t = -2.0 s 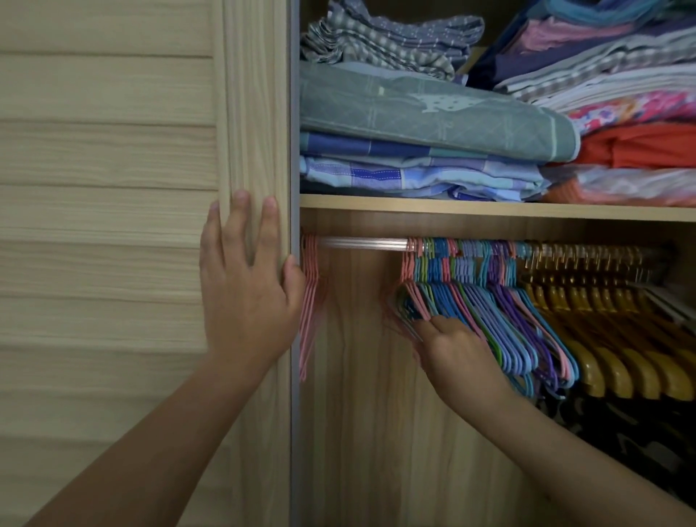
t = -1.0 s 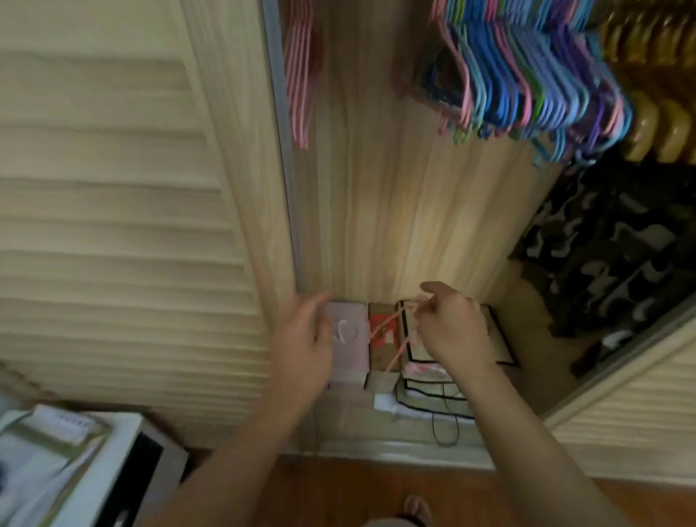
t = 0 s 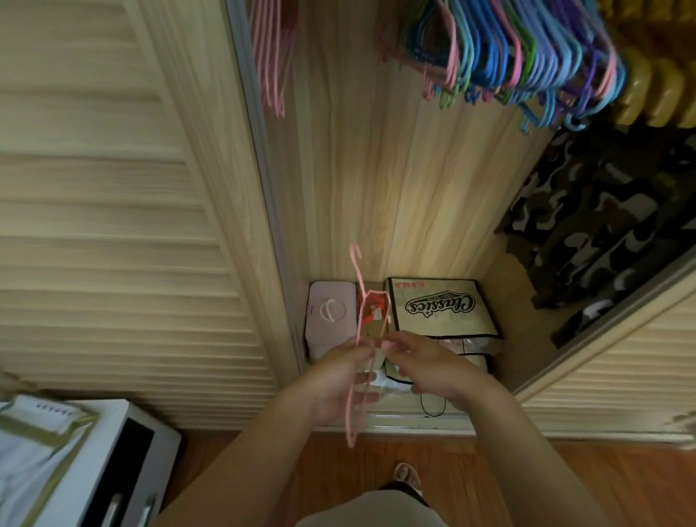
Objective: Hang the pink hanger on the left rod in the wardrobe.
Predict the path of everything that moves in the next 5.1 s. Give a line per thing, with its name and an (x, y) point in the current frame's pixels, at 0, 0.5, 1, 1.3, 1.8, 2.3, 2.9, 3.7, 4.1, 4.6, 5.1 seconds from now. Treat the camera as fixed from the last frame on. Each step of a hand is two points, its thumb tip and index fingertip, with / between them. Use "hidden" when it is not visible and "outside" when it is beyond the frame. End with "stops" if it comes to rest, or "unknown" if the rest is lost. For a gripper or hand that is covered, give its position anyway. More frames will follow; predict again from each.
pink plastic hanger: (364, 331) (381, 291) (391, 127) (377, 15) (340, 8) (297, 9) (278, 20) stops
pink plastic hanger: hidden hidden hidden hidden hidden hidden outside outside (405, 126) (433, 326) (391, 317)
left hand: (383, 345)/(390, 343) (427, 286)/(421, 292) (245, 1)/outside outside outside outside outside outside outside (366, 347)/(357, 367) (383, 335)/(394, 355)
right hand: (382, 339)/(372, 335) (403, 327)/(389, 333) (425, 156)/(402, 179) outside/(377, 53) (339, 17)/(337, 49) (289, 39)/(302, 44) (456, 52)/(456, 32) outside (415, 109)/(396, 118) (519, 240)/(502, 234) (484, 302)/(472, 296)

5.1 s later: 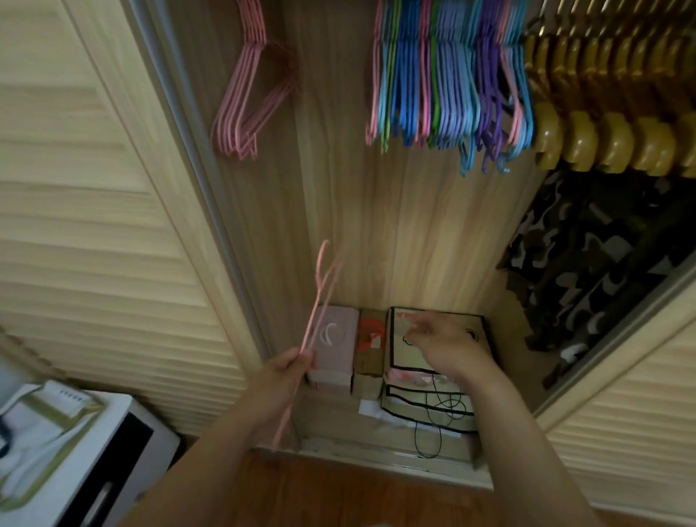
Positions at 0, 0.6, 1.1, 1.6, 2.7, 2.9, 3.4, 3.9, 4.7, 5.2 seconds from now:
pink plastic hanger: (312, 331) (352, 279) (323, 143) (322, 71) (280, 99) stops
pink plastic hanger: hidden hidden hidden hidden (347, 53) (347, 53) (347, 52) (331, 57) (316, 367) (295, 350)
left hand: (311, 349)/(321, 369) (365, 268)/(368, 277) outside outside outside outside outside outside (278, 414)/(285, 399) (274, 379)/(279, 388)
right hand: (402, 327)/(400, 321) (367, 321)/(352, 332) (309, 162)/(295, 187) (271, 37)/(275, 87) (381, 129)/(386, 104) (385, 130)/(388, 113) (380, 92)/(379, 68) (352, 48)/(350, 31) (379, 311)/(369, 321) (434, 348)/(436, 350)

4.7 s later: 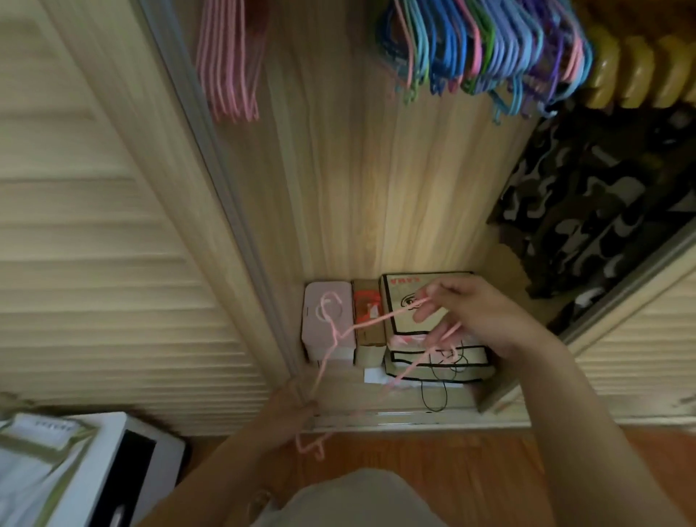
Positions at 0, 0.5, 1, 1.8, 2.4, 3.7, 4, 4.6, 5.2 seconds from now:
pink plastic hanger: (364, 359) (331, 343) (345, 313) (354, 56) (307, 3) (253, 30) stops
pink plastic hanger: (409, 38) (409, 38) (409, 38) (409, 38) (409, 38) (409, 38) (409, 38) (377, 14) (373, 362)
left hand: (315, 409)/(318, 392) (307, 375)/(315, 384) (371, 324)/(374, 323) outside outside outside outside outside (306, 347)/(310, 341)
right hand: (431, 288)/(419, 301) (476, 316)/(475, 318) (360, 340)/(353, 347) (365, 63)/(338, 83) outside/(295, 28) (406, 64)/(427, 44) (411, 90)/(414, 38) outside (403, 292)/(381, 291)

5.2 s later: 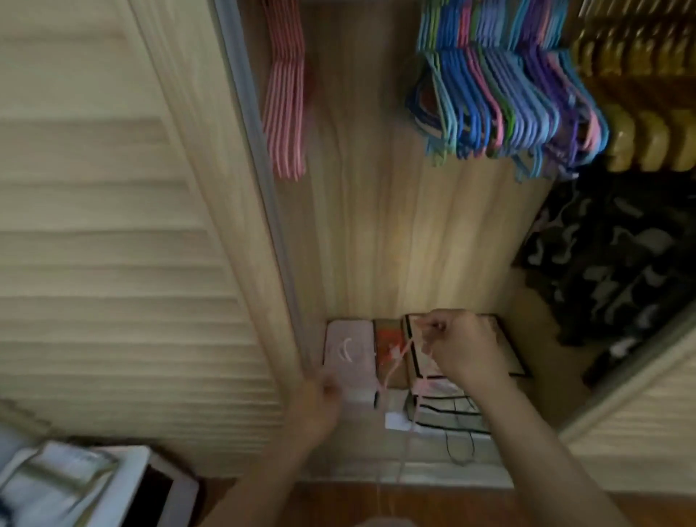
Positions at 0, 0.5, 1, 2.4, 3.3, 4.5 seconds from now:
pink plastic hanger: (397, 402) (406, 373) (371, 367) (355, 237) (318, 81) (300, 93)
left hand: (335, 383)/(339, 378) (344, 406)/(355, 416) (393, 364)/(397, 367) (196, 18)/outside (216, 15)/outside (213, 30)/outside
right hand: (432, 331)/(411, 330) (524, 320)/(527, 308) (416, 397)/(400, 405) (376, 262)/(372, 285) (308, 90)/(320, 81) (510, 157)/(495, 101)

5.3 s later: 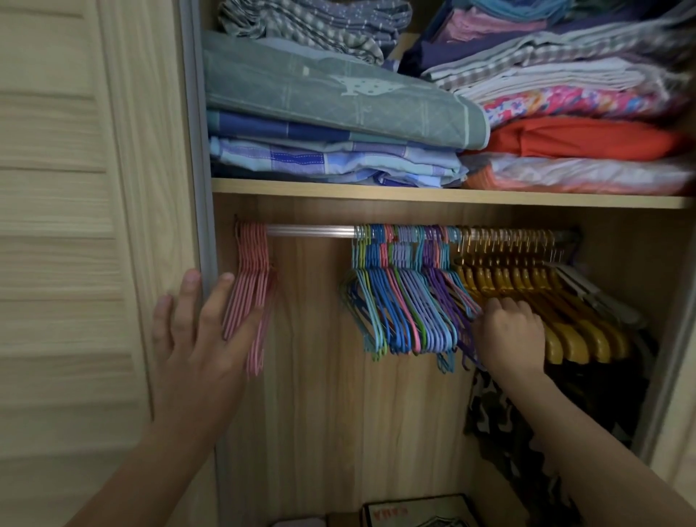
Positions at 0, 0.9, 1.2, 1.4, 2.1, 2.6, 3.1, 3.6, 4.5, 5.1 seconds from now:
pink plastic hanger: (465, 299) outside outside outside outside (375, 482) (324, 316) (289, 295) (267, 286) (267, 286)
left hand: (236, 328)/(245, 307) (242, 416)/(256, 393) outside outside outside (383, 504)/(390, 493) (191, 255)/(150, 203) (197, 258)/(163, 204) (260, 318)/(269, 286) (254, 316)/(245, 331)
right hand: (487, 325)/(491, 330) (476, 479)/(474, 487) outside (493, 510)/(471, 517) outside outside (337, 357)/(325, 370) (297, 313)/(281, 362) (415, 380)/(408, 376) (483, 339)/(495, 345)

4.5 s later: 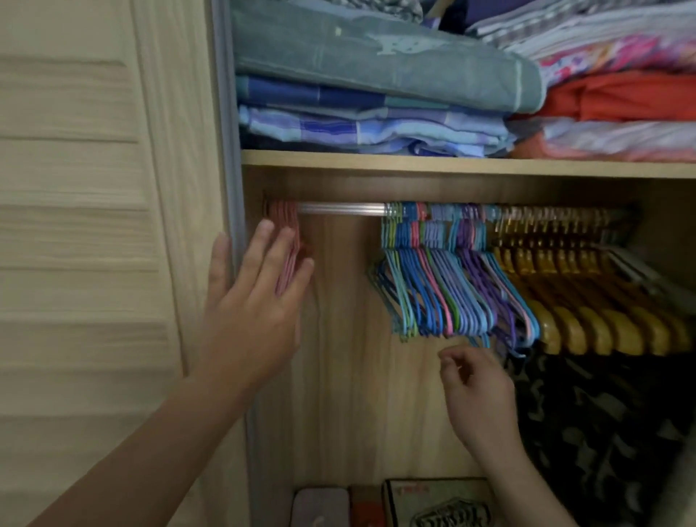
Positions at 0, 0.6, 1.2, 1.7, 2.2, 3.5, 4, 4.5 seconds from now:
pink plastic hanger: (509, 293) (508, 292) (509, 292) (508, 269) (490, 412) outside (354, 509) (360, 375)
left hand: (288, 294)/(298, 262) (282, 291)/(274, 307) (283, 293)/(275, 309) (284, 292)/(277, 309) (282, 306)/(273, 320) outside (385, 524)/outside (303, 381)/(314, 363)
right hand: (447, 363)/(439, 359) (523, 324)/(536, 331) (527, 322)/(543, 327) (536, 277)/(539, 294) (531, 328)/(541, 342) outside outside (384, 432)/(376, 474)

